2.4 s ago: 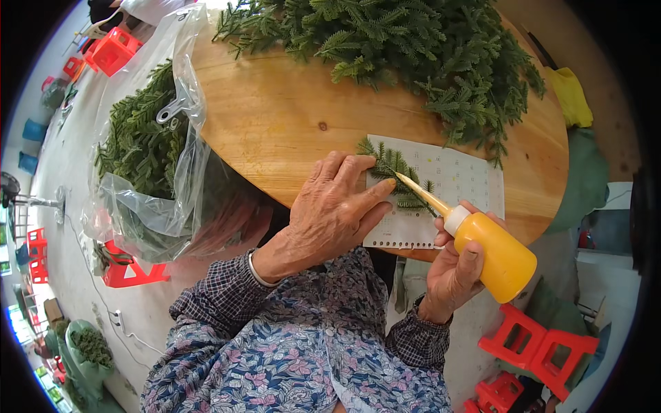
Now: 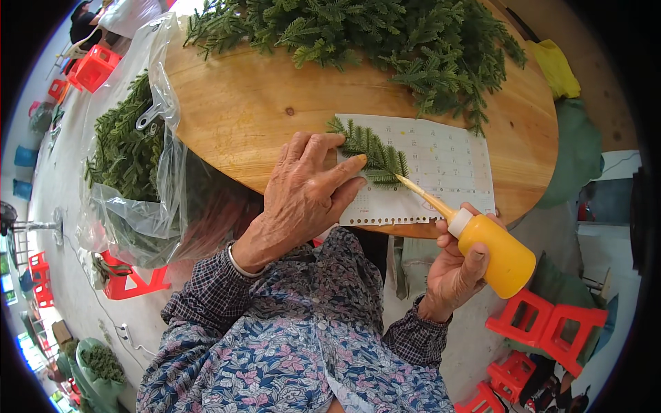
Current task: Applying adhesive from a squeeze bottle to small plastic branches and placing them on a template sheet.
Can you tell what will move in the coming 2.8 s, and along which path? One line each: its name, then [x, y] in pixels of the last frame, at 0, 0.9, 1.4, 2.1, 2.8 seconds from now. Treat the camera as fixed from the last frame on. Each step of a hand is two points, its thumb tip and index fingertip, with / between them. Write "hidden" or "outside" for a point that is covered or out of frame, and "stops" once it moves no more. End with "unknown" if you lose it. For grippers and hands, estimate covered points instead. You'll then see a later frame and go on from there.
yellow squeeze bottle of glue: [493, 253] [78, 265] [21, 248] hidden hidden
green plastic fir sprig: [370, 152] [81, 170] [33, 190] hidden hidden
left hand: [353, 184]/[359, 164] [82, 193]/[78, 180] [35, 204]/[32, 195] unknown
right hand: [480, 245]/[492, 214] [68, 254]/[94, 222] [19, 244]/[27, 227] unknown

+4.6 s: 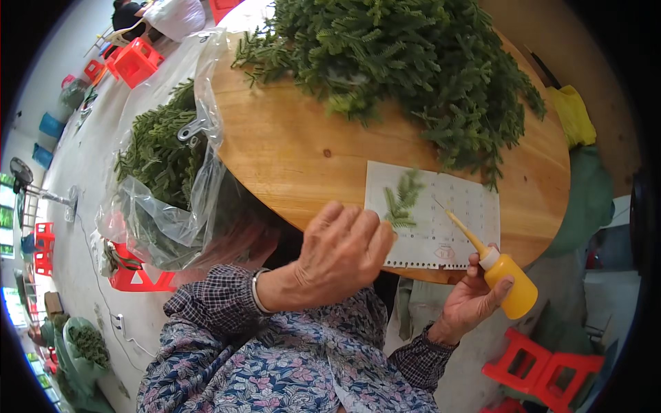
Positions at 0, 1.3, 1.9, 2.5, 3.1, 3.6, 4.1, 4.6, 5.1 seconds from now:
yellow squeeze bottle of glue: [508, 282] [525, 283] [523, 281] [523, 270] [517, 261] [514, 261] [510, 262] stops
green plastic fir sprig: [401, 200] [477, 242] [474, 241] [474, 237] [471, 233] [466, 229] stops
left hand: [378, 227]/[375, 226] [470, 262]/[478, 251] [463, 259]/[472, 246] [463, 254]/[471, 239] [460, 249]/[468, 235] [456, 247]/[465, 232] unknown
right hand: [510, 280]/[503, 255] [528, 281]/[522, 266] [527, 280]/[522, 265] [524, 269]/[522, 252] [513, 256]/[516, 242] unknown

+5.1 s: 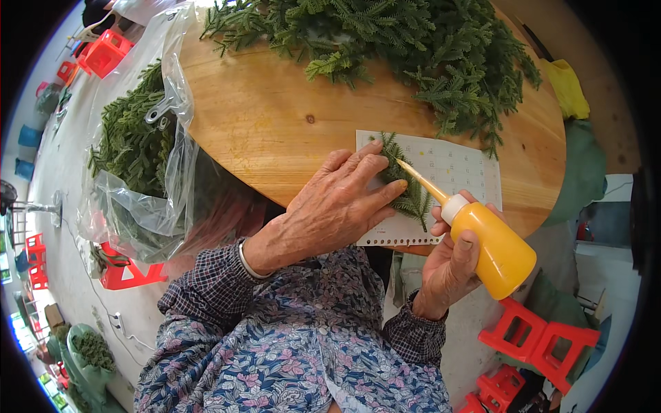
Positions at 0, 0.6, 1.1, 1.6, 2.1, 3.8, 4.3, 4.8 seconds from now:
yellow squeeze bottle of glue: [491, 246] [498, 261] [502, 268] [501, 274] [500, 278] [508, 300] [496, 314] [505, 306]
green plastic fir sprig: [401, 181] [407, 185] [407, 189] [408, 193] [405, 194] [411, 208] stops
right hand: [460, 229]/[491, 206] [472, 245]/[497, 220] [479, 254]/[504, 228] [476, 258]/[504, 232] [476, 263]/[502, 236] [494, 293]/[512, 263] [478, 308]/[504, 271] [500, 302]/[513, 271]

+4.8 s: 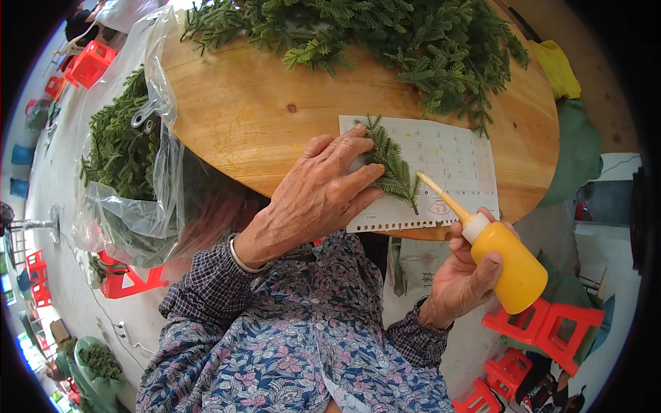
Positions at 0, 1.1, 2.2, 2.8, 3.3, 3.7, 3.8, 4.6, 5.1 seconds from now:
yellow squeeze bottle of glue: [506, 263] [507, 267] [519, 245] [520, 246] [524, 248] [527, 254] [529, 257] [527, 269] [525, 274]
green plastic fir sprig: [389, 163] [409, 165] [415, 159] [413, 159] [412, 159] [413, 161] [414, 163] [416, 173] [414, 175]
left hand: [373, 195]/[377, 171] [387, 191]/[403, 169] [392, 185]/[399, 170] unknown
right hand: [499, 257]/[510, 226] [483, 270]/[508, 227] [505, 241]/[511, 206] [498, 239]/[514, 207] [504, 240]/[520, 212] [515, 246]/[521, 212] [517, 250]/[521, 215] [511, 266]/[526, 232] [511, 270]/[525, 236]

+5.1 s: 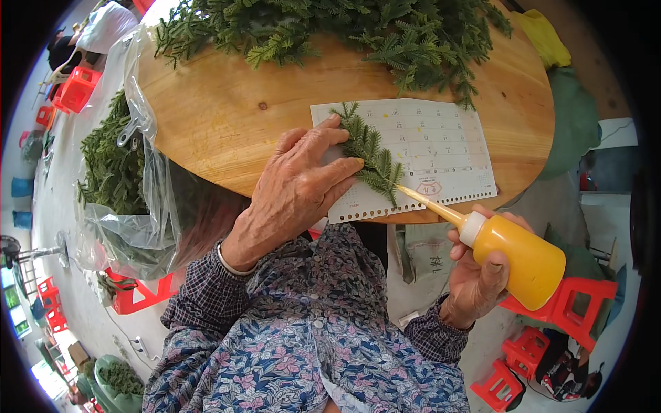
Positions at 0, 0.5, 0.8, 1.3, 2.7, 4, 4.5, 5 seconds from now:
yellow squeeze bottle of glue: [514, 258] [515, 273] [508, 272] [507, 276] hidden [512, 354] [507, 358] [519, 332]
green plastic fir sprig: [367, 152] [366, 154] [366, 154] [371, 157] [386, 173] [265, 193] hidden hidden
right hand: [493, 255]/[512, 210] [506, 274]/[519, 226] [495, 271]/[508, 223] [493, 273]/[509, 232] unknown

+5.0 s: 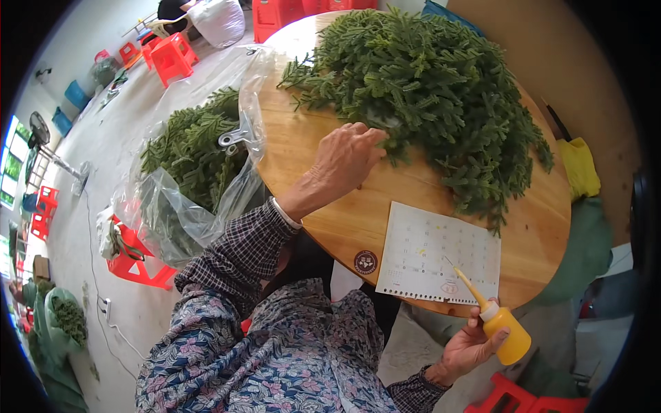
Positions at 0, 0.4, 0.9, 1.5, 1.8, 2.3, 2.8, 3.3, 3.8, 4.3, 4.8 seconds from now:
yellow squeeze bottle of glue: [505, 331] [507, 338] [508, 340] [473, 270] [477, 256] [471, 244] [488, 249] [513, 306] [514, 320] [513, 331] [495, 320]
green plastic fir sprig: [386, 137] [403, 191] [408, 207] [409, 206] [387, 194] [406, 218] [414, 238] [444, 267] [443, 270] [447, 268] [442, 265]
green plastic fir sprig with pale tips: [396, 148] [414, 204] [417, 220] [420, 214] [400, 193] [418, 199] stops
left hand: [375, 151]/[379, 138] [396, 218]/[398, 213] [393, 182]/[408, 169] [382, 197]/[389, 183] [359, 185]/[365, 175] [377, 214]/[383, 207] [380, 256]/[385, 244] [410, 278]/[416, 272] [410, 268]/[415, 262] [415, 278]/[420, 268] [408, 275]/[412, 267]
right hand: [508, 329]/[502, 306] [510, 337]/[507, 315] [513, 341]/[510, 316] [486, 274]/[474, 240] [487, 254]/[476, 232] [480, 238]/[466, 219] [500, 246]/[484, 223] [526, 310]/[512, 277] [525, 327]/[514, 293] [524, 339]/[516, 307] [500, 323]/[496, 295]

